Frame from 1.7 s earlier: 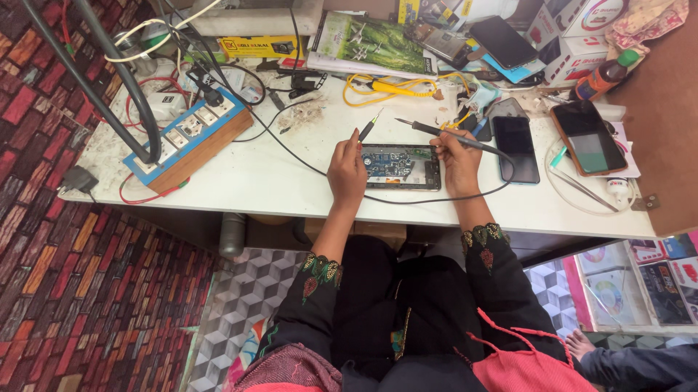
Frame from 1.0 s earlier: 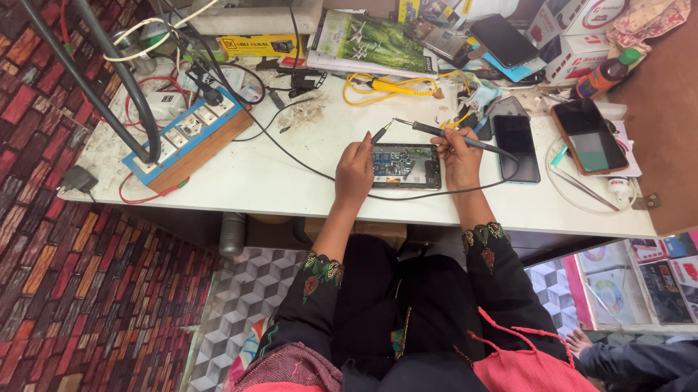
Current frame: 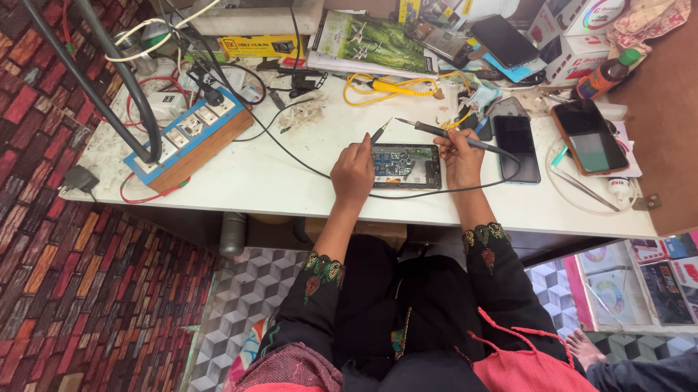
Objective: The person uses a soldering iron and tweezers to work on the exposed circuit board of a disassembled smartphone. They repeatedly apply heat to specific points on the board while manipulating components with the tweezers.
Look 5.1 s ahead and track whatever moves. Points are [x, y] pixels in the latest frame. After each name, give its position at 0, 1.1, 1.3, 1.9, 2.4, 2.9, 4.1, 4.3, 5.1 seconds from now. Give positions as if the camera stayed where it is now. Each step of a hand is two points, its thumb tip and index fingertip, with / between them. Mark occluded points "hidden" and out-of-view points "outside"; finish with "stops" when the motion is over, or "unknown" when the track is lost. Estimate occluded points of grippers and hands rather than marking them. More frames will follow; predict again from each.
grey corded soldering iron: [445, 134] [446, 132] [445, 133] [446, 130] [438, 145] [444, 146] [437, 149] stops
black pointed tweezers tool: [376, 136] [364, 130] [363, 131] [359, 130] [358, 131] [351, 131] stops
left hand: [368, 150]/[369, 135] [356, 149]/[355, 132] [356, 148]/[354, 132] [352, 144]/[351, 130] [352, 145]/[351, 135] [346, 145]/[344, 135] stops
right hand: [452, 130]/[456, 139] [449, 134]/[451, 130] [457, 127]/[451, 131] [456, 128]/[446, 126] [435, 144]/[436, 141] [432, 144]/[429, 142] [424, 149]/[421, 147] stops

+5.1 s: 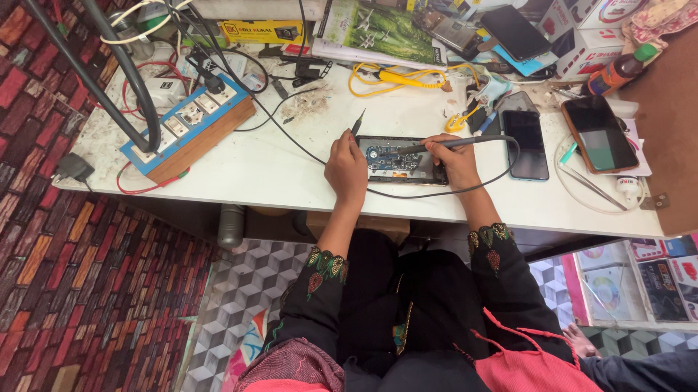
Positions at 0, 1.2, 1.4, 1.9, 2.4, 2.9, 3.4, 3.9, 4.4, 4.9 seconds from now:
black pointed tweezers tool: [356, 127] [353, 172] [344, 160] [347, 146] stops
left hand: [351, 140]/[348, 131] [352, 177]/[348, 177] [343, 158]/[343, 158] [335, 137]/[343, 141] stops

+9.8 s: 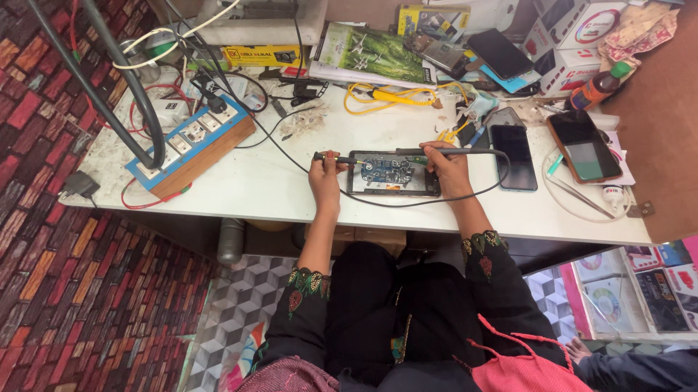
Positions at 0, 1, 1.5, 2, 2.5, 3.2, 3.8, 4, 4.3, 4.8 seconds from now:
black pointed tweezers tool: [341, 160] [354, 150] [363, 154] [363, 154] [361, 153] [360, 152] [355, 150] stops
left hand: [330, 153]/[337, 155] [349, 158]/[350, 150] [356, 161]/[358, 153] [357, 161]/[358, 153] [356, 160]/[357, 152] [354, 160]/[354, 152] [349, 158]/[350, 151] stops
right hand: [427, 148]/[423, 146] [440, 142]/[436, 134] [432, 146]/[427, 137] [426, 149]/[422, 140] stops

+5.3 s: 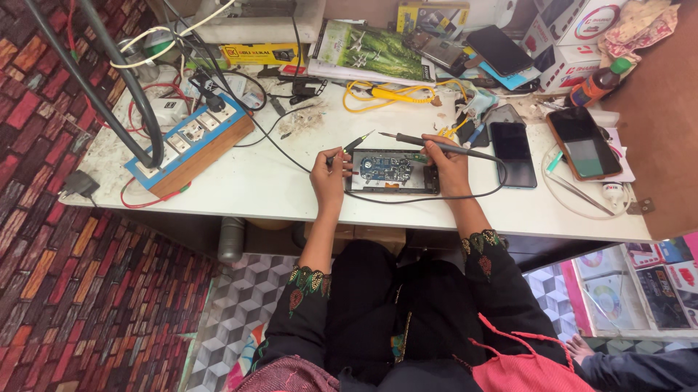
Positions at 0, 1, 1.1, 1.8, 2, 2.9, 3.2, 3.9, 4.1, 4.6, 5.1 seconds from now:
black pointed tweezers tool: [349, 148] [351, 150] [351, 150] [349, 145] [350, 135] [367, 115] [364, 106] [341, 145] stops
left hand: [341, 154]/[343, 150] [342, 152]/[345, 153] [342, 152]/[345, 152] [344, 152]/[341, 149] [346, 138]/[343, 136] [368, 111]/[365, 107] [356, 102]/[351, 103] [332, 150]/[330, 153] stops
right hand: [427, 144]/[423, 138] [427, 143]/[422, 139] [430, 141]/[423, 138] [438, 136]/[432, 131] stops

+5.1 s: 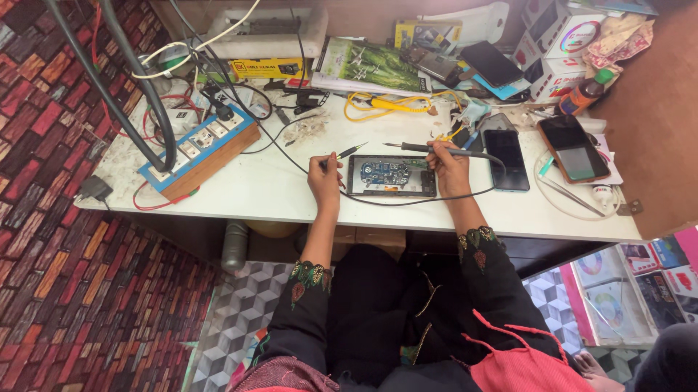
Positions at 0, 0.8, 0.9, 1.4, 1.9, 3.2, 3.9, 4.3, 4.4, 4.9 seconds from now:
right hand: [436, 145]/[431, 143] [437, 145]/[433, 145] [438, 144]/[436, 144] [435, 146]/[435, 147] [435, 147]/[433, 145] [425, 155]/[421, 154] [427, 156]/[425, 159] stops

